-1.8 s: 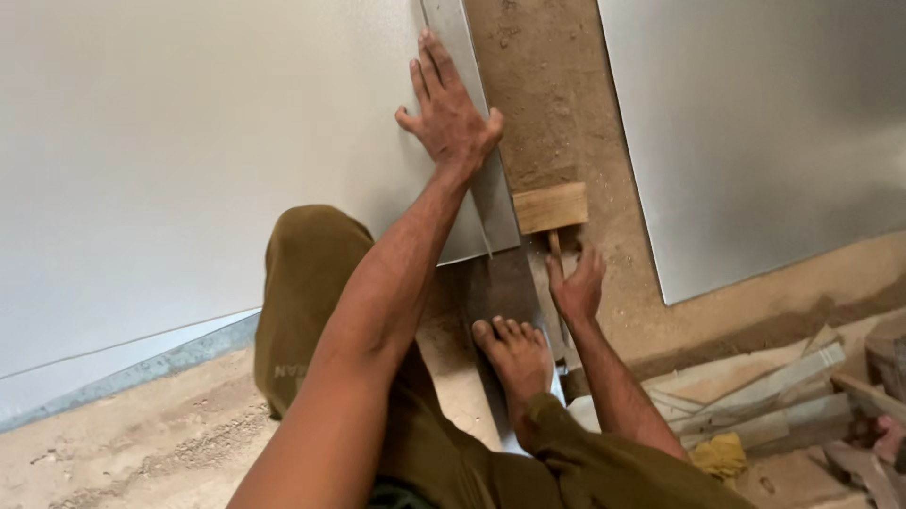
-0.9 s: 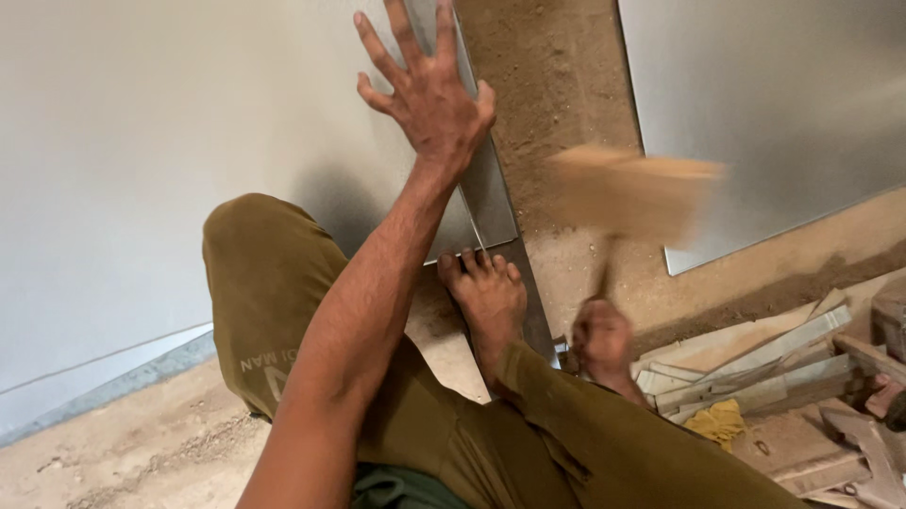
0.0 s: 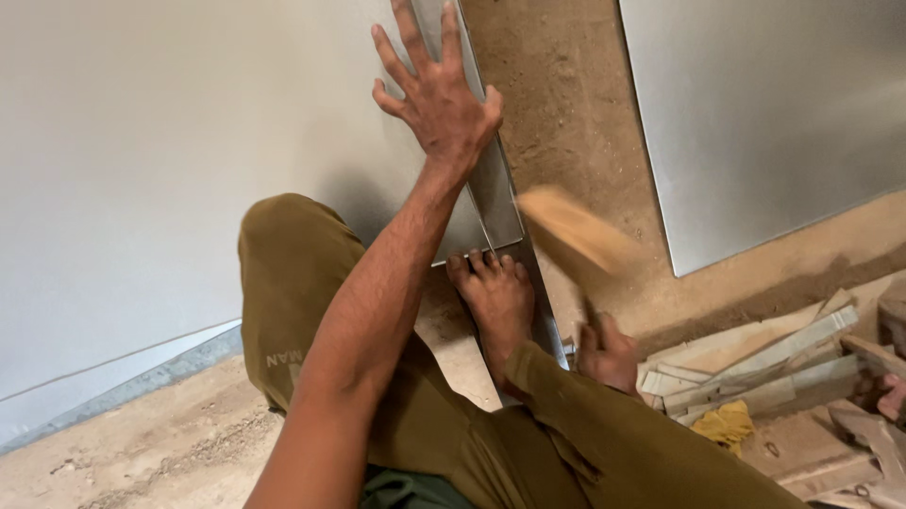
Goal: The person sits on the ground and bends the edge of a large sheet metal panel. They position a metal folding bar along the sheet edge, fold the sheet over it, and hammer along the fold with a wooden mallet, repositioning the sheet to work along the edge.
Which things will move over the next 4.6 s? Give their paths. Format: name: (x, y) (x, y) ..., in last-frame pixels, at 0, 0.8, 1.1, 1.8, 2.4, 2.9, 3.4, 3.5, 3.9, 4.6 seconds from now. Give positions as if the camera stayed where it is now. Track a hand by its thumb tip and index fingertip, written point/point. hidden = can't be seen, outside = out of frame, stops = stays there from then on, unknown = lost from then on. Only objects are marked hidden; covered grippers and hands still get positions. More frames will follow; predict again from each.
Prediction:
wooden mallet: (578, 243) outside outside outside outside outside outside outside (510, 17) (640, 56)
metal angle folding bar: (481, 134) (451, 89) (451, 90) (455, 96) (451, 76) stops
left hand: (488, 91)/(449, 12) (464, 50)/outside (464, 51)/outside (489, 51)/outside (484, 90)/outside (483, 91)/outside (482, 91)/outside (483, 91)/(389, 0) (433, 51)/(388, 5) (422, 46)/(386, 4)
right hand: (477, 282)/(460, 257) (548, 4)/(531, 50) (533, 21)/(523, 65) (562, 40)/(557, 87) (548, 85)/(546, 126) (565, 114)/(554, 154) (549, 99)/(543, 140) (548, 91)/(540, 124) (552, 149)/(546, 186) (571, 183)/(562, 209)

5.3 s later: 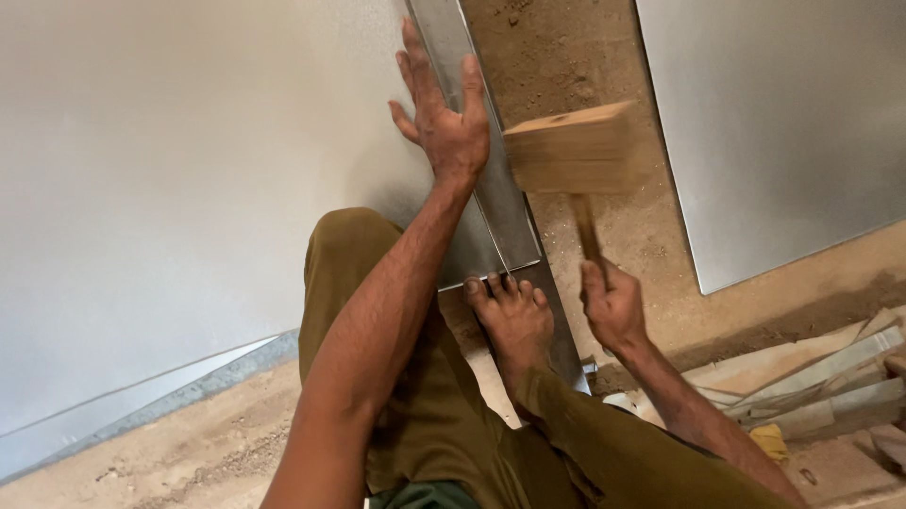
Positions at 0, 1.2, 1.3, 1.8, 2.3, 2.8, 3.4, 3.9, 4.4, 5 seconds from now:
wooden mallet: (573, 156) (718, 301) (579, 240) (546, 121) (512, 30) outside outside (535, 15) (526, 27) outside
metal angle folding bar: (488, 130) (490, 140) (489, 125) (483, 116) (472, 89) (470, 86) (465, 95) outside outside outside
left hand: (475, 66)/(408, 29) (465, 63)/(415, 30) (463, 65)/(418, 29) (455, 66)/(415, 26) (451, 60)/(413, 22) (492, 73)/(415, 21) (482, 143)/(419, 98) outside outside outside
right hand: (604, 267)/(598, 296) (497, 302)/(484, 282) (496, 300)/(483, 279) (580, 250)/(582, 255) (567, 177)/(573, 201) (547, 70)/(554, 116) (607, 62)/(567, 117) (501, 167)/(522, 178) (504, 169)/(526, 181) outside

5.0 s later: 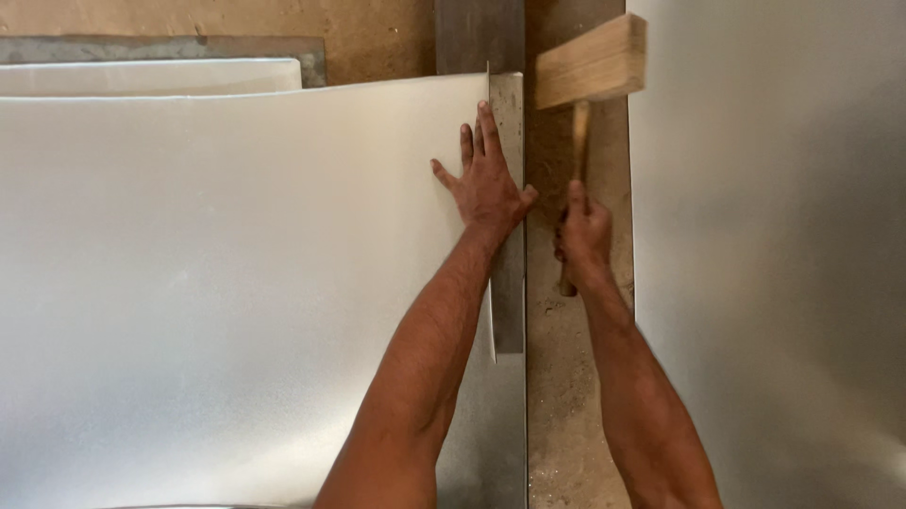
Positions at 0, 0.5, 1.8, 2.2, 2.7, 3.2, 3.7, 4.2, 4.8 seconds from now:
wooden mallet: (589, 71) (625, 59) (579, 150) (657, 179) (595, 225) (571, 270) (668, 342) (697, 450) (584, 269)
metal angle folding bar: (508, 215) (509, 219) (503, 219) (505, 217) (503, 222) (502, 234) (506, 245) (512, 244) (516, 230)
left hand: (532, 196)/(481, 106) (534, 196)/(482, 109) (495, 150)/(459, 118) (497, 150)/(458, 119) (499, 154)/(461, 119) (542, 187)/(480, 122) (533, 191)/(486, 124) (538, 185)/(485, 127) (501, 155)/(460, 124)
right hand: (579, 181)/(566, 217) (577, 187)/(570, 218) (579, 266)/(567, 296) (600, 299)/(581, 321) (574, 350)/(563, 368) (566, 382)/(556, 405) (576, 404)/(568, 413) (596, 469)/(582, 450) (561, 355)/(554, 371)

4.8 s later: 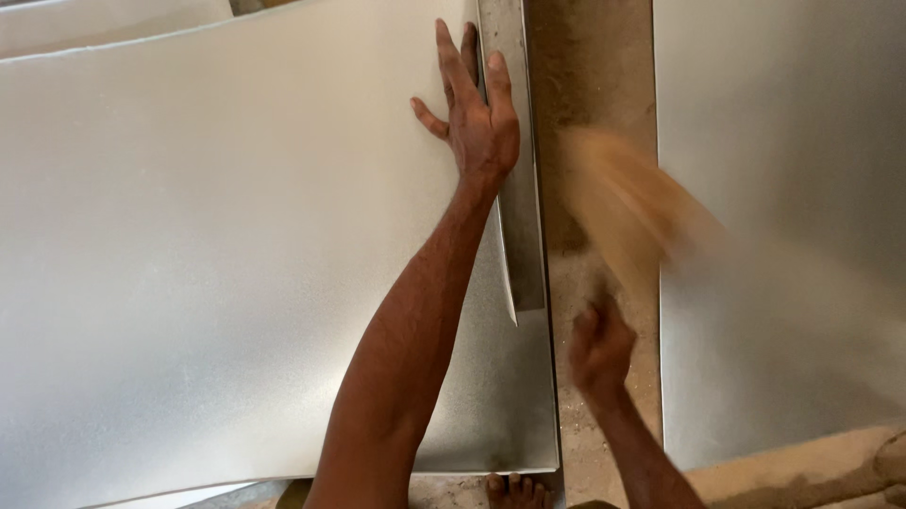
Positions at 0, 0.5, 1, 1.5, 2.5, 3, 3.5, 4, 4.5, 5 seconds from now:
wooden mallet: (630, 212) (689, 149) (811, 103) outside (650, 363) (657, 403) stops
metal angle folding bar: (520, 156) (520, 147) (521, 152) (523, 153) (460, 149) (621, 353) (573, 357) stops
large sheet metal panel: (262, 252) (262, 252) (262, 252) (262, 252) (262, 252) (183, 242) (222, 275) (486, 209) (429, 250) (370, 280)
left hand: (496, 61)/(436, 23) (503, 65)/(450, 22) (507, 68)/(453, 28) (515, 68)/(450, 29) (444, 241)/(418, 170) (402, 422)/(407, 409) (387, 390)/(394, 376) (407, 348)/(402, 331) (308, 422)/(298, 405) (284, 459)/(282, 454)
right hand: (589, 302)/(580, 318) (593, 251)/(581, 275) (631, 201)/(606, 233) (645, 157)/(609, 189) (614, 433)/(609, 428) (609, 381)/(618, 373) (590, 273)/(590, 270) (639, 366)/(627, 373) (655, 349)/(689, 327) (582, 379)/(573, 363)

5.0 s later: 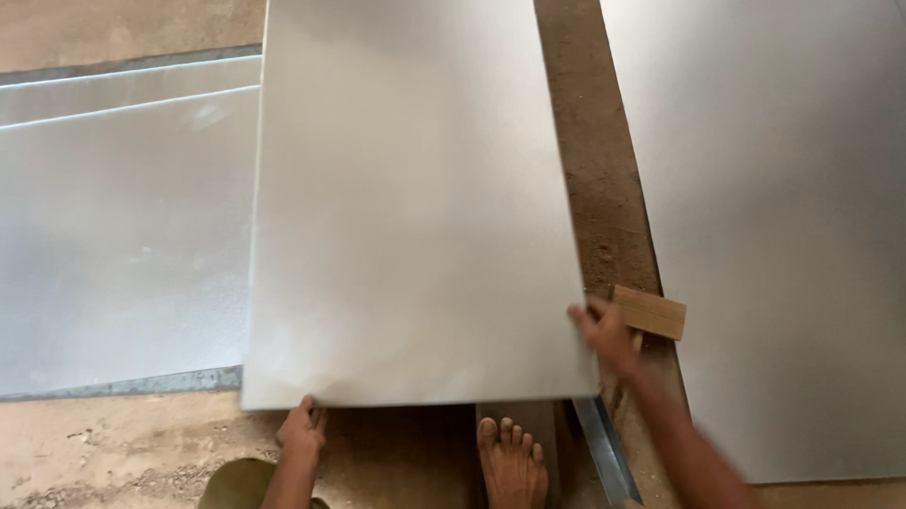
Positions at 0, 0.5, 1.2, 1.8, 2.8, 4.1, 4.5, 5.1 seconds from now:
wooden mallet: (647, 315) (647, 315) (647, 315) (638, 347) outside (591, 215) (701, 236) (696, 326)
metal angle folding bar: (606, 452) (606, 452) (613, 357) (512, 319) (513, 340) (500, 255) (502, 250) (536, 256)
large sheet metal panel: (413, 198) (390, 230) (369, 288) stops
left hand: (306, 388)/(305, 394) (296, 413)/(277, 442) (504, 299)/(499, 275) (523, 293)/(504, 240) (545, 359)/(555, 324) (546, 295)/(505, 227) (563, 338)/(506, 264) (528, 324)/(505, 283)
right hand: (577, 302)/(574, 305) (541, 364)/(552, 332) (630, 416)/(638, 440) (624, 437)/(622, 445) (474, 483)/(474, 472) (598, 323)/(590, 355) (632, 340)/(614, 368) (620, 422)/(608, 449)

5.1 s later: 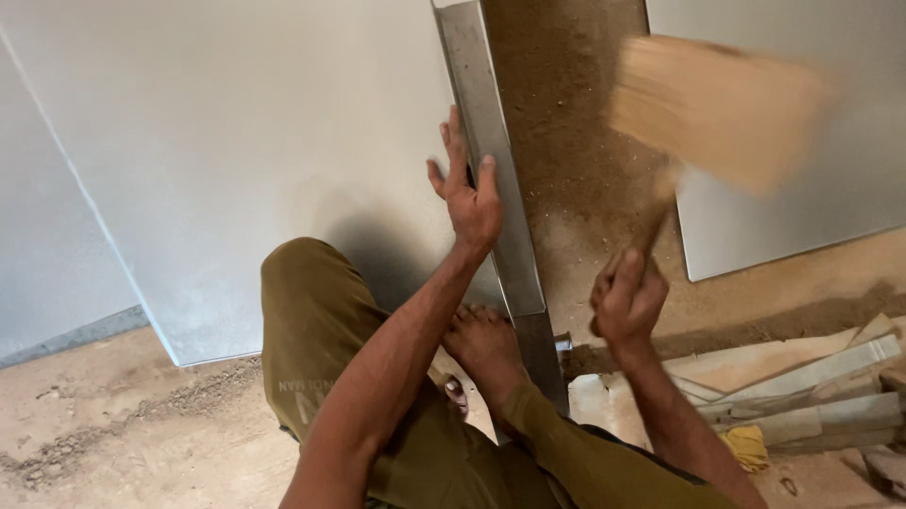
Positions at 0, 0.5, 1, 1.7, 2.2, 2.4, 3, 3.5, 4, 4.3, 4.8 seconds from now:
wooden mallet: (711, 120) (674, 222) (615, 305) (581, 204) (579, 102) (617, 84) outside (578, 47) (575, 59) outside outside
metal angle folding bar: (495, 158) (502, 177) (505, 184) (508, 176) (502, 158) (498, 154) (498, 149) outside outside outside outside
left hand: (492, 160)/(453, 111) (483, 151)/(456, 111) (491, 147)/(450, 110) (492, 149)/(461, 110) (492, 147)/(461, 109) (527, 154)/(459, 107) (529, 173)/(456, 105) (414, 60)/outside outside outside outside
right hand: (611, 252)/(596, 279) (595, 328)/(586, 338) (461, 338)/(448, 321) (555, 317)/(553, 323) (594, 242)/(589, 274) (585, 218)/(584, 241) (596, 107)/(579, 156) (521, 204)/(546, 215) (544, 165)/(551, 184) outside outside

